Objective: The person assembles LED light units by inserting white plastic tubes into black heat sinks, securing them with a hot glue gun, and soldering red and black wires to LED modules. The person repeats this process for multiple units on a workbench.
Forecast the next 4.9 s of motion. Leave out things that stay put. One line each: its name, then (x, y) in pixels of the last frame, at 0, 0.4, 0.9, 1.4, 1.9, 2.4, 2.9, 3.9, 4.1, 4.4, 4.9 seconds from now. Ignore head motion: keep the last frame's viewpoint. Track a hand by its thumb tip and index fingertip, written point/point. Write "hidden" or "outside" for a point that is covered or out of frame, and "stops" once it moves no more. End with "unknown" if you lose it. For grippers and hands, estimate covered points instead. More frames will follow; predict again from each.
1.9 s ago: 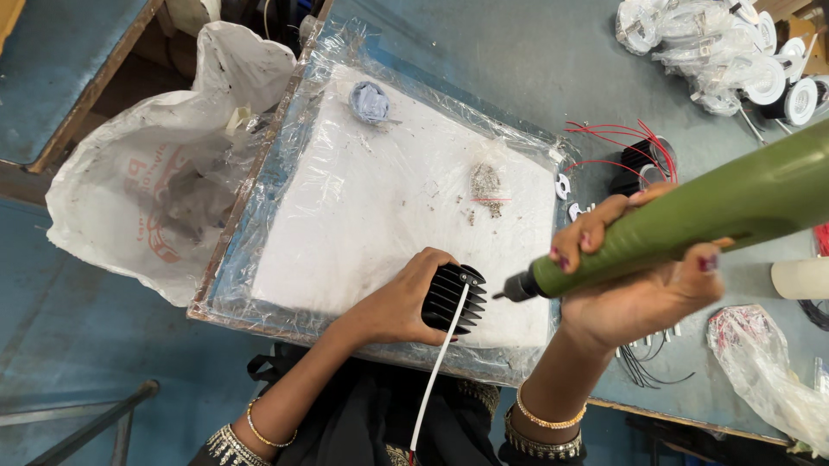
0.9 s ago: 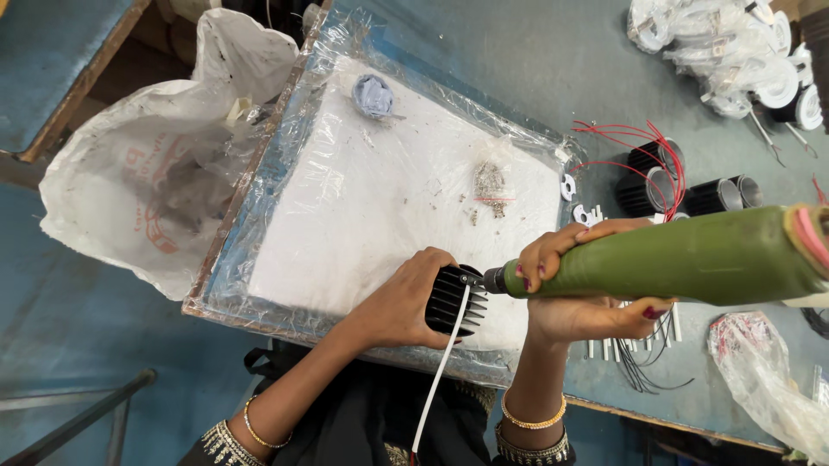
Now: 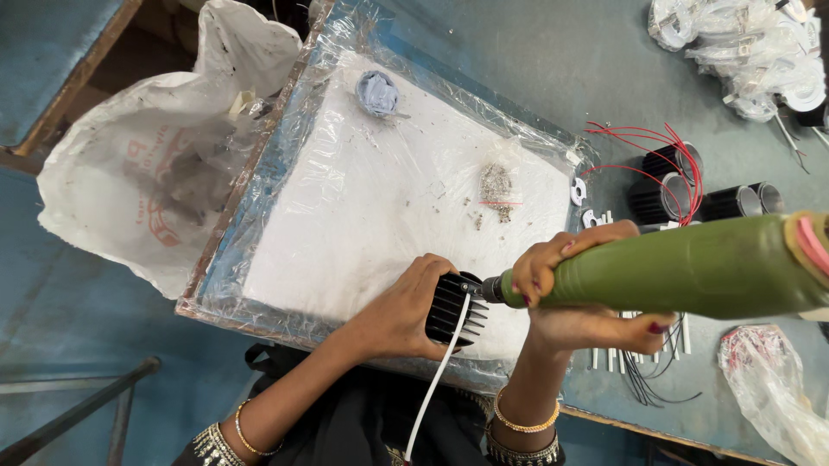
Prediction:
green electric screwdriver: (674, 269) (683, 277) (674, 270) (681, 283) (674, 268) (673, 282) (690, 269) (674, 266) (665, 256) (708, 207) outside
black heat sink with white tube: (455, 308) (452, 306) (456, 305) (459, 307) (458, 307) (461, 309) (460, 304) (463, 306) (460, 303) (459, 292) (473, 267)
left hand: (455, 350)/(454, 273) (453, 359)/(452, 279) (455, 357)/(456, 277) (458, 355)/(458, 280) (458, 354)/(457, 278) (458, 350)/(457, 272) (460, 358)/(456, 279) (461, 355)/(458, 276) (460, 356)/(457, 276) (463, 351)/(460, 273) (498, 294)/(486, 258)
right hand: (676, 342)/(580, 248) (693, 344)/(605, 260) (694, 337)/(593, 261) (686, 359)/(589, 261) (695, 337)/(592, 248) (682, 353)/(590, 254) (714, 348)/(613, 258) (698, 340)/(585, 255) (697, 332)/(581, 258) (778, 298)/(636, 236) outside

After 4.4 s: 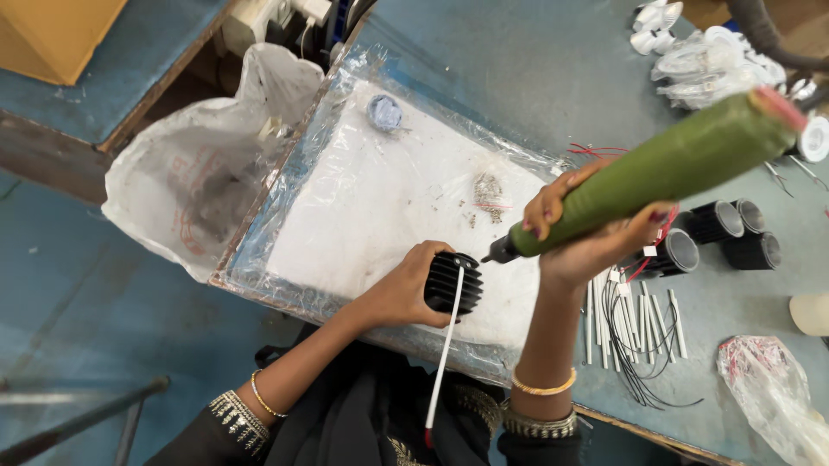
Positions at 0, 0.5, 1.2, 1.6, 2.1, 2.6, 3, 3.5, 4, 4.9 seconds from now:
green electric screwdriver: (641, 176) (787, 80) outside stops
black heat sink with white tube: (452, 283) (464, 262) (498, 212) (503, 133) (526, 28) (544, 12) stops
black finned heat sink: (714, 223) (714, 223) (714, 223) (714, 223) (714, 223) (714, 223) (710, 207) (570, 240) (462, 265) (468, 281)
LED chip with red and black wires: hidden hidden hidden hidden hidden hidden hidden hidden (682, 230) (730, 225)
left hand: (451, 320)/(449, 253) (480, 265)/(471, 241) (507, 183)/(519, 194) (473, 140)/(496, 173) (483, 150)/(503, 171) (500, 249)/(496, 261) (502, 252)/(493, 265) (507, 192)/(519, 194) (460, 267)/(470, 232) (465, 265)/(480, 250)
right hand: (674, 214)/(576, 189) (828, 99)/(701, 92) (519, 239)/(546, 178) (530, 110)/(524, 128) outside/(547, 13) (724, 152)/(793, 163) (704, 182)/(719, 200) (579, 268)/(591, 262) (559, 264)/(554, 260) (715, 229)/(709, 234)

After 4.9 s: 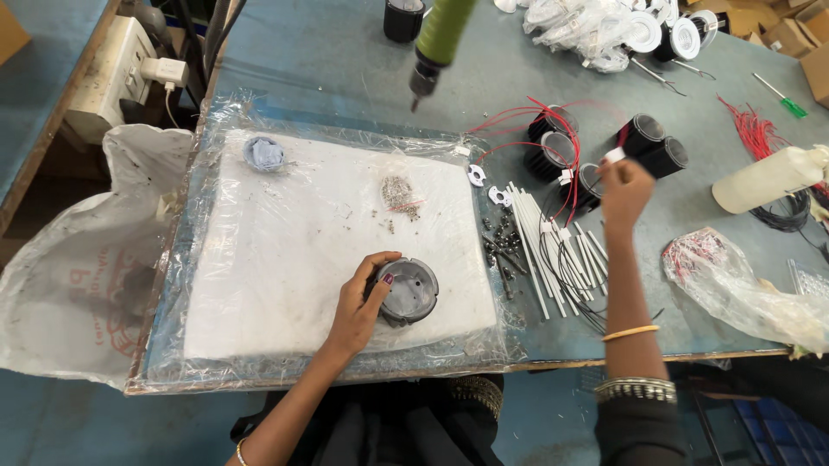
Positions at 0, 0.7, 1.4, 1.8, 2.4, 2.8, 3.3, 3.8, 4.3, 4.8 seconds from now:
LED chip with red and black wires: (614, 155) (507, 205) (289, 309) (290, 290) (288, 290) (288, 290) (290, 291) stops
left hand: (388, 280)/(399, 260) (332, 259)/(314, 228) (300, 318)/(312, 322) (296, 298)/(308, 303) stops
right hand: (607, 162)/(605, 168) (757, 93)/(755, 84) (310, 249)/(310, 260) (278, 151)/(276, 143) (274, 148)/(267, 146) (278, 140)/(277, 139) (279, 152)/(276, 157) (272, 155)/(268, 160) (274, 141)/(269, 137) (274, 154)/(262, 152)

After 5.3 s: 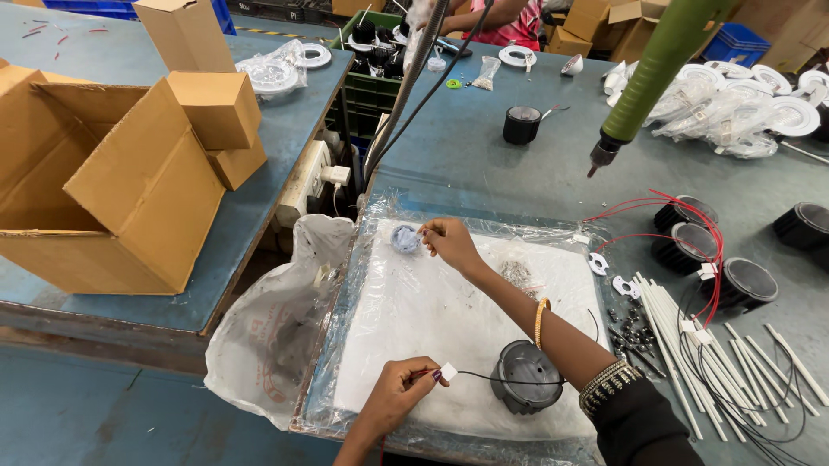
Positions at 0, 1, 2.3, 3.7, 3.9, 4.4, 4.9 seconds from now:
LED chip with red and black wires: (448, 371) (448, 373) (429, 347) (420, 348) (421, 350) (424, 356) (542, 399)
thin paste applicator stick: (417, 234) (423, 238) (440, 346) (428, 259) (415, 241) (428, 256) (428, 256)
left hand: (433, 377)/(441, 386) (434, 378)/(442, 387) (413, 350)/(423, 369) (403, 350)/(410, 370) (403, 353)/(410, 374) (407, 357)/(417, 378) (511, 402)/(528, 389)
right hand: (426, 232)/(420, 234) (433, 235)/(427, 236) (456, 367)/(448, 347) (438, 262)/(434, 257) (422, 242)/(420, 238) (436, 339)/(425, 317) (590, 443)/(548, 375)

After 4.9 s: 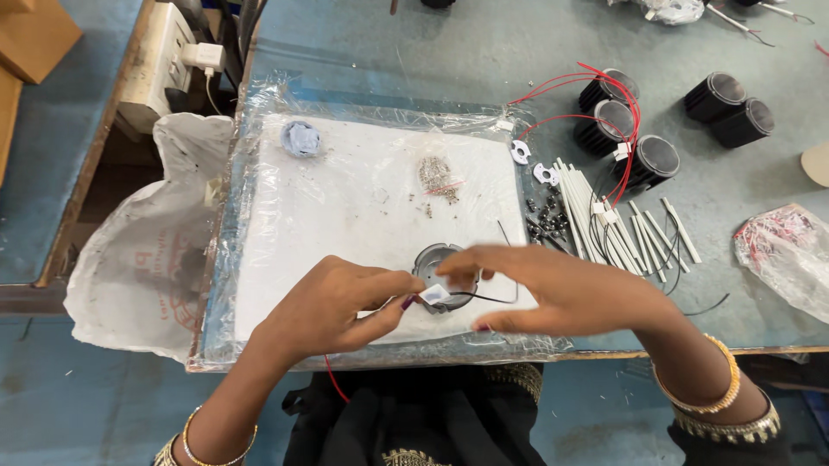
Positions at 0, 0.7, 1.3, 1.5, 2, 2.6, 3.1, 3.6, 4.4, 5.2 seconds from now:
black finned heat sink: (444, 274) (444, 274) (444, 274) (444, 274) (443, 282) (430, 307) (430, 307) (435, 301) stops
LED chip with red and black wires: (434, 295) (446, 277) (443, 276) (444, 275) (443, 283) (428, 304) (426, 303) (423, 301) (427, 310) (433, 309)
white plastic LED holder ring: (521, 151) (521, 151) (521, 151) (521, 151) (522, 150) (508, 160) (426, 301) (426, 302) (434, 316) (442, 314)
left hand: (401, 303)/(419, 288) (413, 283)/(401, 280) (414, 349)/(405, 287) (449, 319)/(405, 238) (452, 320)/(431, 253) (434, 345)/(417, 274) (438, 347)/(415, 271) (426, 314)/(423, 280) (415, 314)/(427, 295) (426, 322)/(429, 298)
right hand: (474, 334)/(435, 272) (490, 299)/(451, 275) (485, 303)/(454, 279) (520, 192)/(514, 167) (523, 166)/(527, 134) (500, 182)/(503, 142) (450, 332)/(409, 281) (453, 258)/(444, 254) (453, 257)/(444, 254) (431, 353)/(436, 274)

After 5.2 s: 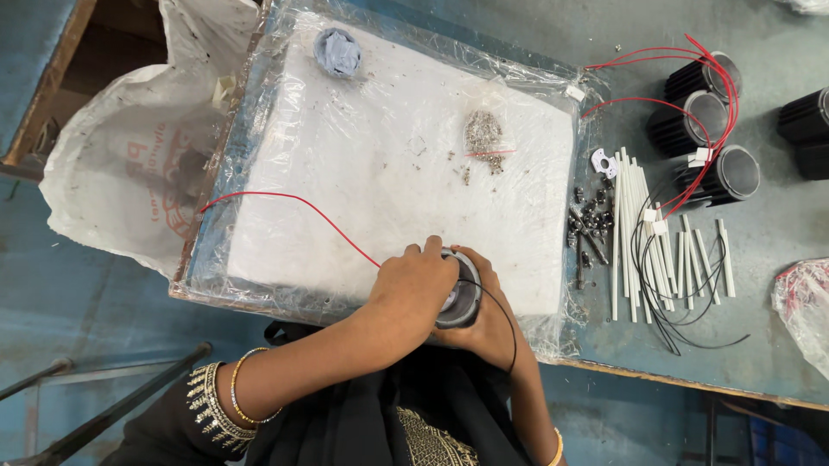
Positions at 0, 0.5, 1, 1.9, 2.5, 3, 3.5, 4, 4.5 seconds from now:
green electric screwdriver: hidden hidden hidden hidden hidden (622, 61) (581, 293) (570, 278) (572, 289)
left hand: (429, 302)/(438, 277) (427, 299)/(435, 282) (436, 296)/(441, 282) (443, 296)/(450, 275) (435, 306)/(448, 277) (443, 295)/(451, 272) (443, 294)/(452, 276) (446, 296)/(453, 277) (451, 294)/(454, 275)
right hand: (427, 337)/(451, 253) (507, 197)/(503, 187) (494, 212)/(493, 208) (468, 293)/(459, 280) outside outside (730, 366)/(571, 280) (691, 349)/(553, 272) (672, 372)/(544, 278)

